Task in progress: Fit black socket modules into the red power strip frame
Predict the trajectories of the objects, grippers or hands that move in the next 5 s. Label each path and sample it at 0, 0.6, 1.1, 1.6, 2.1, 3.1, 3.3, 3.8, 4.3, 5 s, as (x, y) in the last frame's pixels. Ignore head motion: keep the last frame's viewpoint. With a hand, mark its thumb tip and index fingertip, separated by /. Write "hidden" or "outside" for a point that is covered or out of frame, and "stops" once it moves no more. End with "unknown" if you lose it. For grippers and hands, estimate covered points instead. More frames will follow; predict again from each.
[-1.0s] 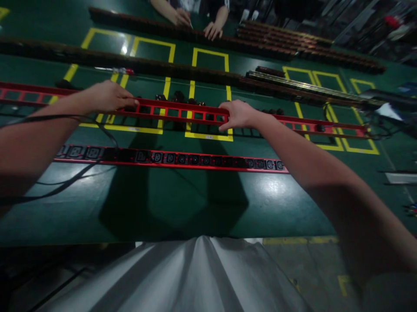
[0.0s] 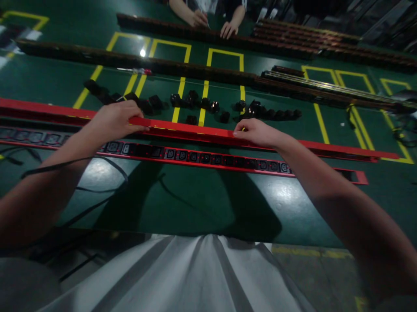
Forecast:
empty red power strip frame: (190, 133) (194, 130) (198, 115) stops
red power strip frame with black sockets: (188, 157) (188, 157) (188, 157) (188, 157) (188, 157) (185, 138) (185, 130) (186, 131) (183, 137) (181, 137)
bunch of black socket modules: (193, 105) (193, 105) (195, 105) (201, 107) (202, 103) (205, 98) stops
left hand: (148, 124)/(141, 122) (155, 130)/(148, 130) (117, 81)/(116, 84) (175, 90)/(175, 85) (184, 105)/(182, 86) (159, 142)/(161, 128) (160, 137)/(163, 123) (191, 141)/(188, 126) (199, 142)/(192, 133) (203, 137)/(197, 134)
right hand: (233, 134)/(236, 137) (227, 143)/(231, 143) (299, 103)/(304, 100) (232, 95)/(232, 92) (222, 107)/(226, 96) (241, 151)/(241, 138) (241, 145)/(242, 131) (252, 146)/(253, 134) (287, 156)/(293, 146) (290, 158)/(296, 148)

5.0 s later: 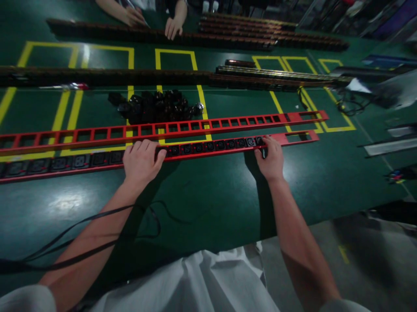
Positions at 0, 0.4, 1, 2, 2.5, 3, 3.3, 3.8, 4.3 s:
right hand: (257, 150)/(260, 138) (258, 149)/(260, 139) (249, 151)/(254, 137) (249, 151)/(251, 137) (245, 152)/(246, 139) (244, 152)/(242, 140) (243, 152)/(239, 141) (241, 153)/(237, 141) (240, 154)/(236, 140)

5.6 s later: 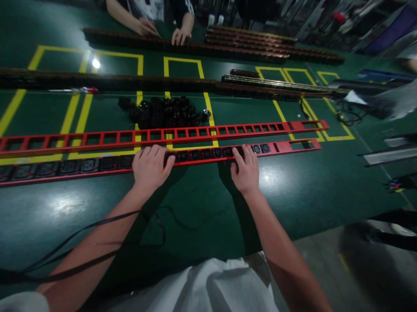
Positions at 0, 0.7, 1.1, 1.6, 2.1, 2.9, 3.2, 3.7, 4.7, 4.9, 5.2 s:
red power strip frame with black sockets: (145, 159) (145, 160) (145, 160) (145, 160) (145, 160) (147, 161) (148, 161) (172, 159) stops
left hand: (173, 156)/(168, 152) (173, 156)/(168, 152) (173, 156)/(168, 152) (173, 156)/(168, 152) (173, 156)/(168, 153) (167, 166)/(158, 150) (168, 166)/(158, 153) (194, 165)/(182, 153) stops
right hand: (235, 163)/(232, 148) (235, 163)/(233, 149) (231, 165)/(230, 150) (229, 166)/(224, 151) (229, 166)/(223, 150) (228, 166)/(224, 150) (228, 166)/(225, 149) (238, 162)/(237, 148) (236, 162)/(234, 150) (235, 163)/(232, 149) (233, 164)/(228, 151)

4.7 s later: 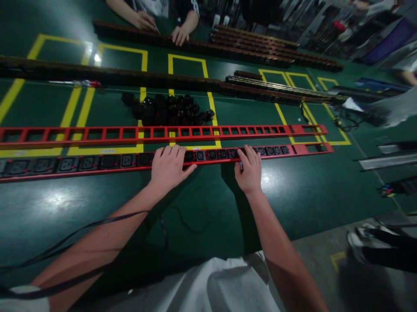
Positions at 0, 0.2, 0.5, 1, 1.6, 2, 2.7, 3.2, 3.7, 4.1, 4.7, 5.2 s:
red power strip frame with black sockets: (177, 158) (176, 158) (176, 157) (176, 157) (177, 157) (176, 157) (177, 158) (177, 158) (175, 158) (197, 156) (215, 155) (215, 155)
left hand: (195, 164)/(186, 150) (195, 163)/(185, 150) (195, 164)/(185, 150) (195, 163)/(185, 150) (195, 164)/(185, 150) (195, 164)/(187, 150) (195, 163)/(186, 150) (193, 164)/(187, 149) (152, 168)/(141, 153) (174, 166)/(166, 153) (193, 164)/(182, 151) (191, 164)/(183, 151)
right hand: (238, 162)/(236, 150) (237, 163)/(235, 150) (235, 164)/(231, 151) (234, 164)/(229, 152) (234, 165)/(227, 151) (223, 169)/(223, 149) (223, 169)/(217, 152) (223, 169)/(218, 152) (222, 170)/(217, 153) (232, 166)/(231, 152) (240, 165)/(243, 148) (240, 164)/(241, 149)

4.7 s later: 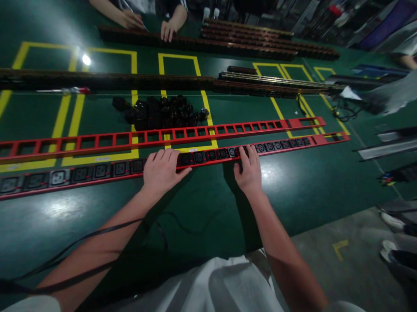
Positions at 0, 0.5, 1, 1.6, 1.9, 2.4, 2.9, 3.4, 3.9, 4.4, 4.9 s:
right hand: (237, 164)/(239, 147) (237, 163)/(237, 147) (236, 164)/(236, 148) (235, 164)/(233, 150) (235, 163)/(233, 149) (234, 165)/(229, 151) (233, 165)/(227, 152) (232, 166)/(225, 153) (233, 166)/(224, 154) (233, 166)/(223, 154) (222, 170)/(224, 149)

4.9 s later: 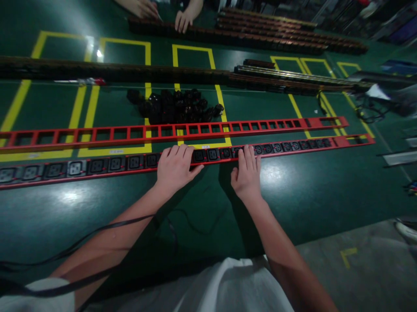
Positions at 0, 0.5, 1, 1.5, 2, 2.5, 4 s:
left hand: (200, 164)/(192, 150) (200, 164)/(193, 150) (200, 164)/(193, 150) (200, 164)/(193, 150) (199, 165)/(199, 147) (205, 173)/(214, 157) (203, 169)/(210, 162)
right hand: (236, 169)/(240, 148) (236, 168)/(240, 147) (235, 168)/(236, 146) (233, 165)/(232, 148) (233, 165)/(232, 148) (227, 168)/(221, 150) (226, 168)/(219, 151)

